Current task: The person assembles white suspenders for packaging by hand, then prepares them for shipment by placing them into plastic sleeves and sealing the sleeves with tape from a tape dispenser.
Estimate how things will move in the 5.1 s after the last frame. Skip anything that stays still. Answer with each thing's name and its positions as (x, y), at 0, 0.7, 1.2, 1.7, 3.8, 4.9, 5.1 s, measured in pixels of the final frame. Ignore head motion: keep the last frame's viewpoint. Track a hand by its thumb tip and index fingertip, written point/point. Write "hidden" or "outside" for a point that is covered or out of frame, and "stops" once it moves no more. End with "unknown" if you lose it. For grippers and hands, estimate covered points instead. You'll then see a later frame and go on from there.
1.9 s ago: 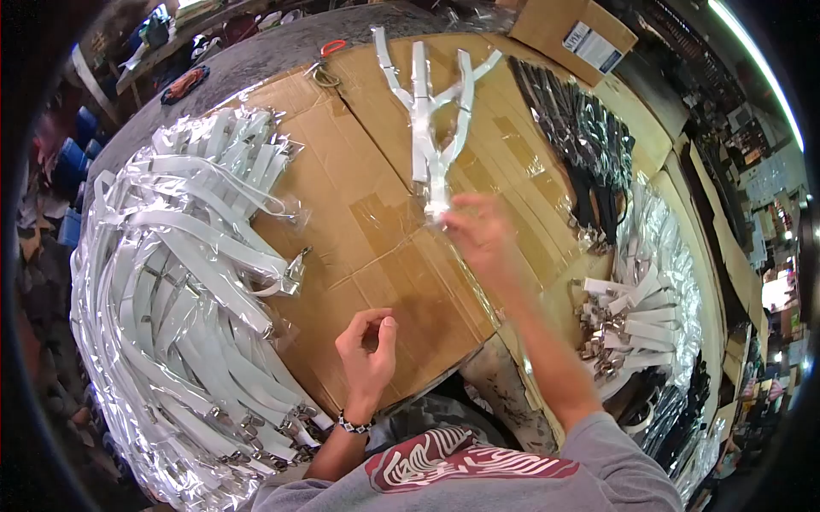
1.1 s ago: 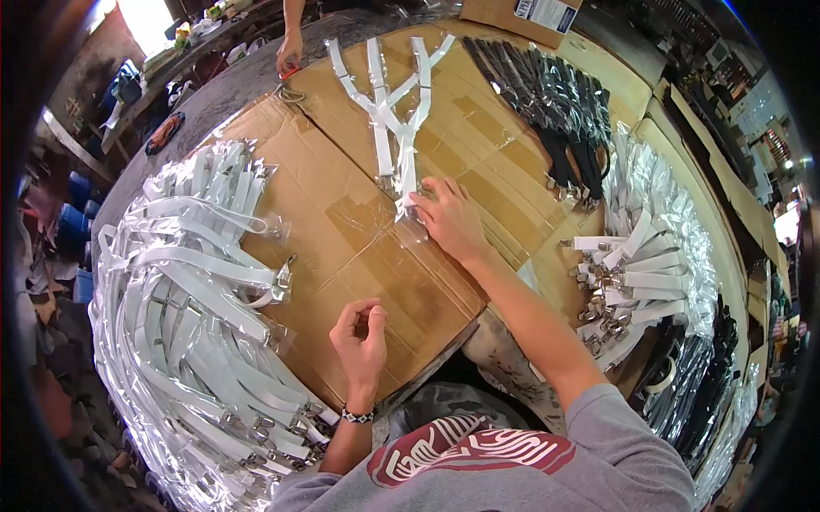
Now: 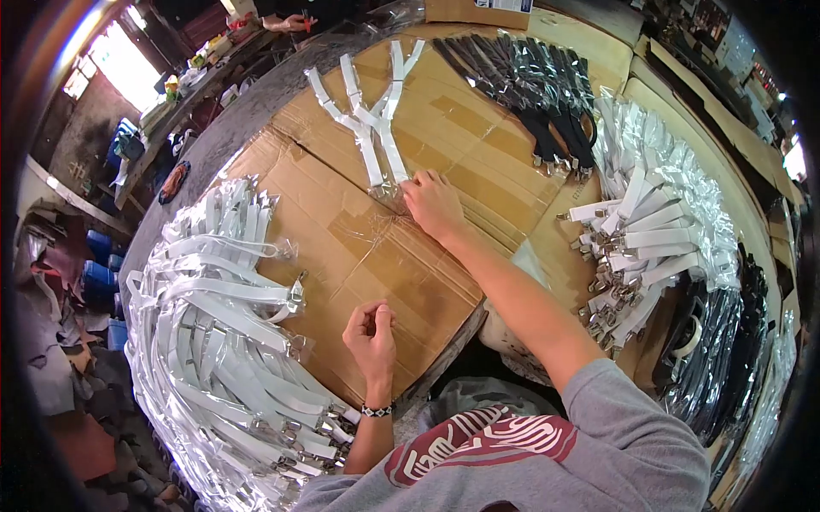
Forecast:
white Y-shaped suspender: (361, 131) (362, 130) (368, 130) (373, 131) hidden (425, 204) (425, 201)
white Y-shaped suspender: (382, 127) (383, 125) (386, 124) (391, 121) hidden (438, 174) (437, 176)
left hand: (381, 307)/(386, 305) (380, 167)/(370, 173) (387, 162)/(382, 172) (386, 163)/(389, 168) unknown
right hand: (408, 196)/(408, 189) (404, 177)/(419, 176) (404, 172)/(411, 175) (399, 159)/(401, 162) unknown

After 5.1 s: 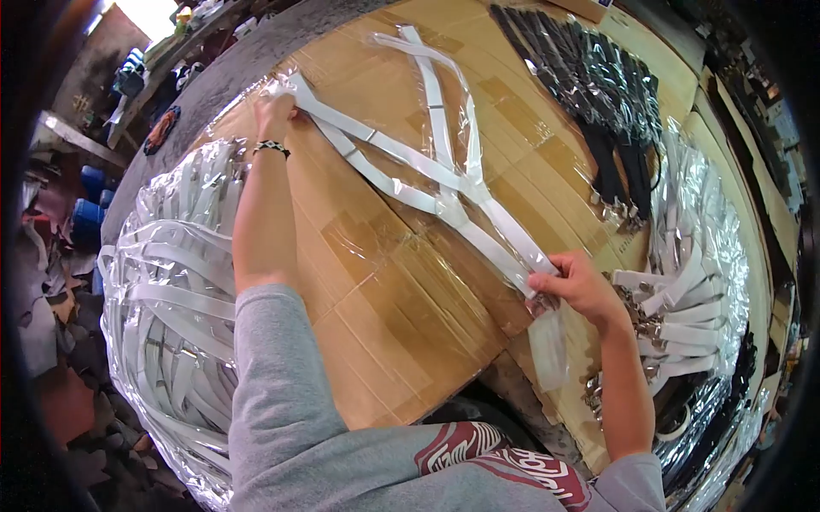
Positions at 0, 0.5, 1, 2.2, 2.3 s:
white Y-shaped suspender: (473, 188) (467, 181) (475, 165) (471, 178) (472, 178)
left hand: (292, 98)/(289, 99) (398, 63)/(376, 58) (426, 47)/(426, 54) (313, 87)/(281, 84) (313, 83)/(279, 81)
right hand: (532, 280)/(530, 284) (522, 272)/(522, 273) (538, 258)/(542, 261) (565, 260)/(569, 247) (567, 260)/(571, 246)

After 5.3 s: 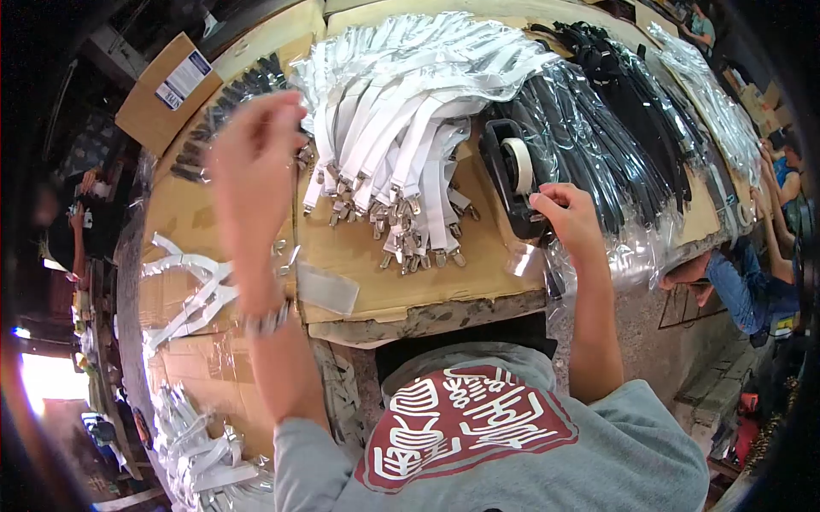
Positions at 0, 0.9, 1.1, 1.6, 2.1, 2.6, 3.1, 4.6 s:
single clear plastic sleeve: hidden hidden hidden hidden (297, 250) (373, 268) (473, 209) (410, 353)
left hand: (288, 107)/(299, 99) (287, 316)/(279, 308) (300, 328)/(294, 320) (317, 325)/(311, 314) (326, 320)/(320, 305) (324, 309)/(315, 297) (323, 306)/(314, 295) (362, 302)/(386, 294)
right hand: (534, 197)/(537, 197) (360, 300)/(345, 287) (335, 295)/(332, 280) (327, 277)/(330, 272) (300, 247)/(305, 247) (397, 274)/(392, 256) (505, 186)/(488, 169) (463, 379)/(455, 370)

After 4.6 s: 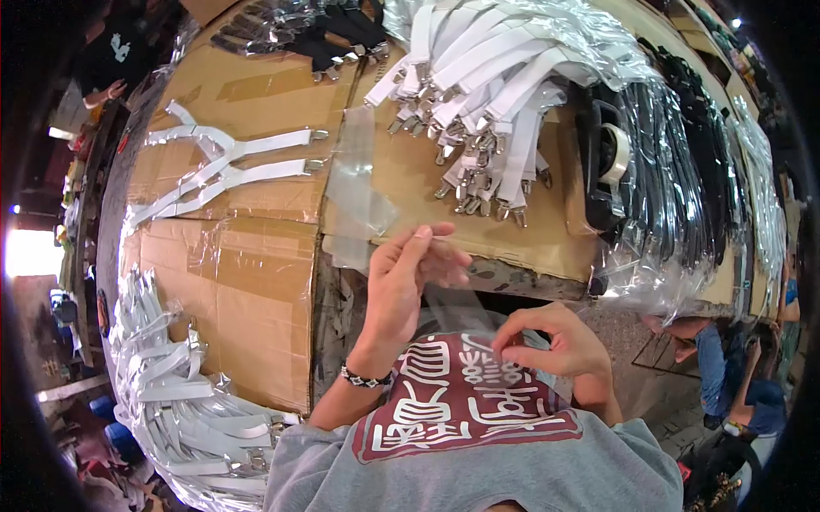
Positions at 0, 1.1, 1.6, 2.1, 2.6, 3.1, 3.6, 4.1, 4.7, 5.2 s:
stack of clear plastic sleeves: (355, 196) (355, 196) (355, 196) (355, 196) (360, 207) (396, 262) (393, 255) (444, 279) (549, 292) (544, 287)
single clear plastic sleeve: (459, 307) (495, 298) (416, 317) (361, 321) (358, 316) (380, 329) hidden hidden hidden hidden
left hand: (420, 228)/(448, 229) (489, 300)/(493, 301) (402, 280)/(412, 262) (360, 288)/(350, 252) (347, 284)/(348, 253) (363, 260)/(382, 274) (363, 267)/(381, 273) (431, 258)/(426, 249) (545, 289)/(539, 254) (544, 264)/(541, 239)
right hand: (508, 356)/(501, 342) (504, 269)/(493, 267) (459, 251)/(460, 245) (376, 213)/(402, 206) (360, 206)/(377, 181) (416, 274)/(421, 250) (403, 267)/(411, 253) (453, 290)/(454, 283) (578, 119)/(620, 108) (596, 120)/(623, 111)

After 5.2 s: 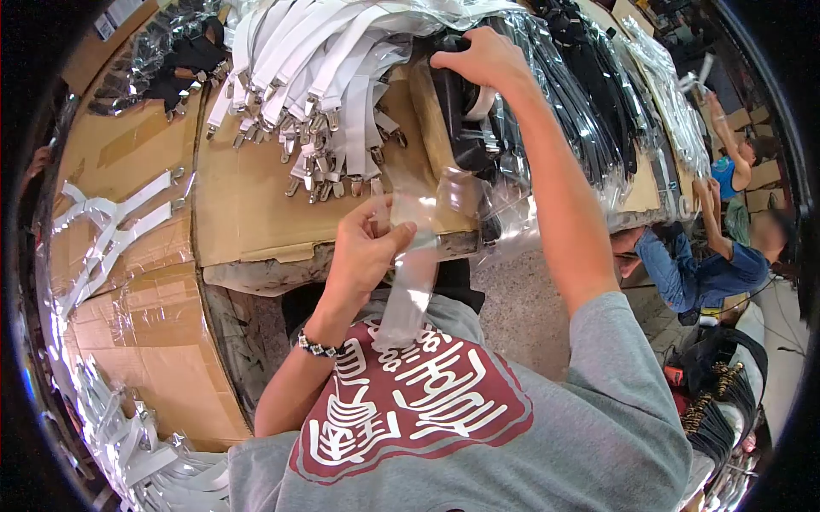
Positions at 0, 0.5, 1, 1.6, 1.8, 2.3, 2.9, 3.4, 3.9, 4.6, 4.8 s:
stack of clear plastic sleeves: (416, 250) (433, 220) (426, 229) (418, 189) stops
single clear plastic sleeve: hidden hidden hidden hidden hidden hidden hidden hidden (358, 254) (363, 277) (364, 276)
black tape dispenser: (466, 108) (468, 102) (448, 112) (449, 117) (450, 116) (454, 108) (459, 117) (456, 107) stops
left hand: (411, 225)/(404, 202) (422, 196)/(415, 180) (421, 188)/(398, 160) (413, 188)/(396, 174) (414, 179)/(392, 176) (409, 181)/(394, 169) (417, 188)/(406, 173) (401, 189)/(374, 162) (336, 277)/(343, 241) (349, 280)/(362, 257) (345, 265)/(353, 259)
right hand: (435, 62)/(470, 46) (439, 55)/(463, 52) (422, 63)/(461, 65) (424, 66)/(457, 62) (427, 64)/(463, 64) (424, 57)/(458, 49) (425, 66)/(457, 52) (440, 64)/(471, 52) (377, 256)/(402, 258) (424, 247)/(438, 267) (434, 246)/(448, 257)

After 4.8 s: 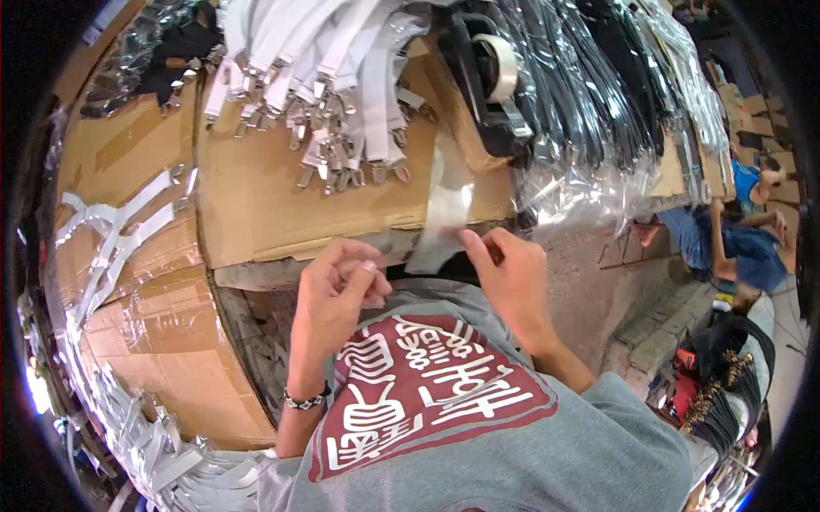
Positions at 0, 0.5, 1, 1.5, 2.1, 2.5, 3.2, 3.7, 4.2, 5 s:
single clear plastic sleeve: (391, 275) (379, 252) (420, 276) (417, 286) (419, 286) (431, 275) (376, 289) (368, 301) (361, 295) (354, 282)
white suspender with metal clip: (218, 92) (218, 92) (234, 35) (228, 42) (224, 22) (270, 57) (294, 125) (304, 131) stops
left hand: (370, 265)/(378, 256) (347, 222)/(360, 226) (225, 43)/(216, 53) (219, 58)/(206, 59) (214, 7)/(212, 11) (258, 114)/(275, 107) (294, 202)/(299, 123) (305, 210)/(310, 130) (309, 207)/(313, 131) (308, 213)/(313, 139)
right hand: (466, 240)/(480, 250) (440, 167)/(432, 171) (429, 238)/(415, 224) (411, 248)/(401, 248) (410, 251)/(411, 266) (415, 223)/(420, 268) (359, 267)/(371, 269) (352, 279)/(361, 274) (348, 281)/(363, 268) (354, 262)/(347, 271)

